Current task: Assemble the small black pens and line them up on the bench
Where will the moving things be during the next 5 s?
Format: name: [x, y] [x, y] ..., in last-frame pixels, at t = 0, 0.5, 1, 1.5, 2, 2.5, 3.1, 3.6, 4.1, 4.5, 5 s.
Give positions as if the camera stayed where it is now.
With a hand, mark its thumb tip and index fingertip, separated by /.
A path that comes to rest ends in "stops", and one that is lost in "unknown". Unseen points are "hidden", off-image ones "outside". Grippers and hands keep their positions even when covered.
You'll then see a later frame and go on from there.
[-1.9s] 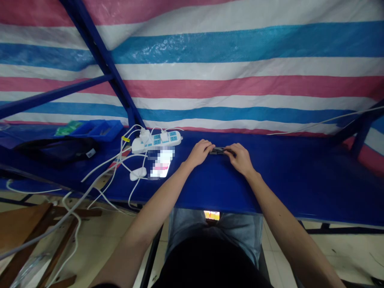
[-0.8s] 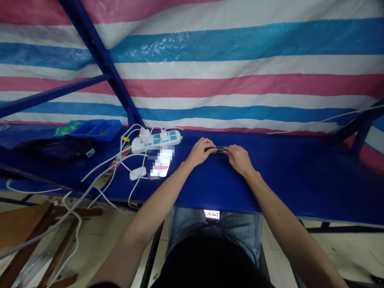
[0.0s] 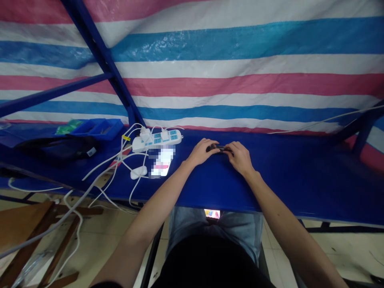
left hand: [218, 150]/[219, 147] [218, 150]/[218, 150] [215, 144]/[216, 145] [213, 143]/[214, 144] [212, 141]/[214, 141] [210, 142]/[212, 143] [216, 148]/[217, 144] [219, 154]/[220, 142] [218, 157]/[219, 147] [217, 158]/[218, 147] [216, 147]/[217, 145]
right hand: [225, 150]/[223, 150] [224, 149]/[225, 152] [244, 136]/[235, 142] [238, 140]/[236, 145] [236, 137]/[232, 137] [233, 143]/[232, 145] [223, 154]/[224, 153] [221, 154]/[220, 144] [222, 156]/[219, 147] [222, 157]/[221, 156] [226, 149]/[221, 149]

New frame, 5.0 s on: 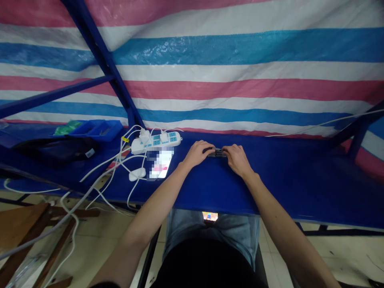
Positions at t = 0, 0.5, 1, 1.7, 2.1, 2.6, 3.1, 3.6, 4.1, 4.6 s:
left hand: [215, 149]/[216, 148] [214, 148]/[214, 152] [214, 147]/[210, 156] [213, 147]/[213, 150] [212, 145]/[207, 155] [210, 143]/[209, 152] [212, 145]/[211, 149] [216, 153]/[215, 149] [214, 148]/[212, 154] [214, 150]/[214, 151]

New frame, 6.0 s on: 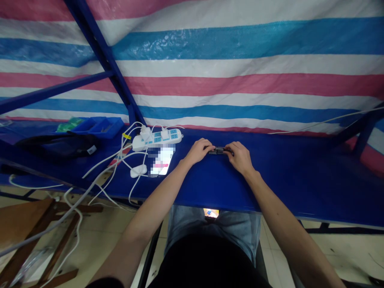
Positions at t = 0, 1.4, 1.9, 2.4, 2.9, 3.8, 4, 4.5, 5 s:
left hand: [215, 146]/[214, 151] [214, 145]/[214, 142] [215, 145]/[215, 143] [214, 145]/[215, 144] [208, 141]/[211, 142] [211, 143]/[214, 142] [215, 145]/[216, 145] [213, 142]/[209, 153] [213, 142]/[213, 147]
right hand: [225, 150]/[224, 150] [247, 133]/[231, 143] [248, 134]/[235, 144] [248, 134]/[234, 142] [233, 141]/[233, 143] [220, 156]/[221, 156] [225, 150]/[224, 151] [226, 148]/[223, 150] [225, 149]/[221, 147]

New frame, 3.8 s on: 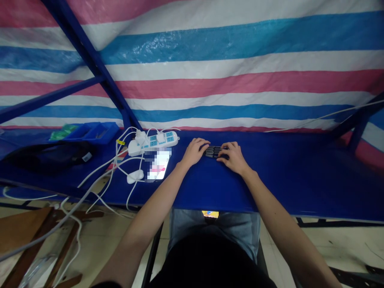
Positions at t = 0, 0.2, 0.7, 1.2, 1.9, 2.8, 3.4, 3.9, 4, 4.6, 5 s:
left hand: [208, 145]/[211, 144] [212, 147]/[213, 147] [210, 144]/[206, 155] [210, 145]/[210, 149] [211, 147]/[212, 146] [212, 147]/[211, 149] [211, 146]/[209, 153] [211, 146]/[210, 150] [212, 147]/[210, 150] [208, 142]/[207, 149] [213, 149]/[212, 153]
right hand: [218, 158]/[218, 157] [222, 152]/[221, 152] [223, 150]/[220, 151] [222, 151]/[217, 148] [223, 149]/[220, 148] [222, 151]/[219, 150] [222, 150]/[219, 149] [221, 151]/[218, 149] [222, 151]/[218, 149] [227, 148]/[223, 147] [221, 151]/[219, 151]

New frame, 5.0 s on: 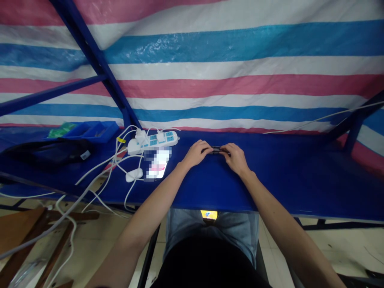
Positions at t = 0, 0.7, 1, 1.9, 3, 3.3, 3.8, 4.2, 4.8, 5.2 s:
left hand: [213, 148]/[212, 152] [213, 150]/[211, 149] [212, 148]/[212, 151] [209, 144]/[209, 145] [204, 144]/[208, 143] [213, 150]/[212, 139] [213, 153]/[214, 142] [213, 155]/[214, 146] [214, 156]/[215, 143] [212, 146]/[213, 146]
right hand: [221, 151]/[219, 151] [221, 151]/[219, 153] [221, 150]/[219, 151] [238, 137]/[234, 144] [228, 144]/[226, 143] [220, 151]/[220, 141] [220, 153]/[217, 148] [220, 154]/[217, 151] [219, 154]/[218, 154] [226, 148]/[220, 146]

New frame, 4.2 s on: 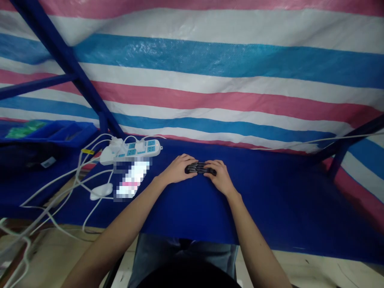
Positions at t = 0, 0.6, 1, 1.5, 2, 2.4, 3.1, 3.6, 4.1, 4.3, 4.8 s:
left hand: [197, 174]/[200, 162] [198, 175]/[201, 160] [196, 165]/[198, 163] [197, 168]/[197, 171] [198, 168]/[197, 169] [197, 165]/[192, 175] [194, 164]/[193, 169] [196, 165]/[192, 173] [197, 166]/[194, 171] [196, 166]/[196, 168] [196, 166]/[194, 171]
right hand: [205, 172]/[202, 168] [203, 172]/[202, 173] [211, 168]/[205, 164] [212, 170]/[204, 167] [206, 170]/[203, 167] stops

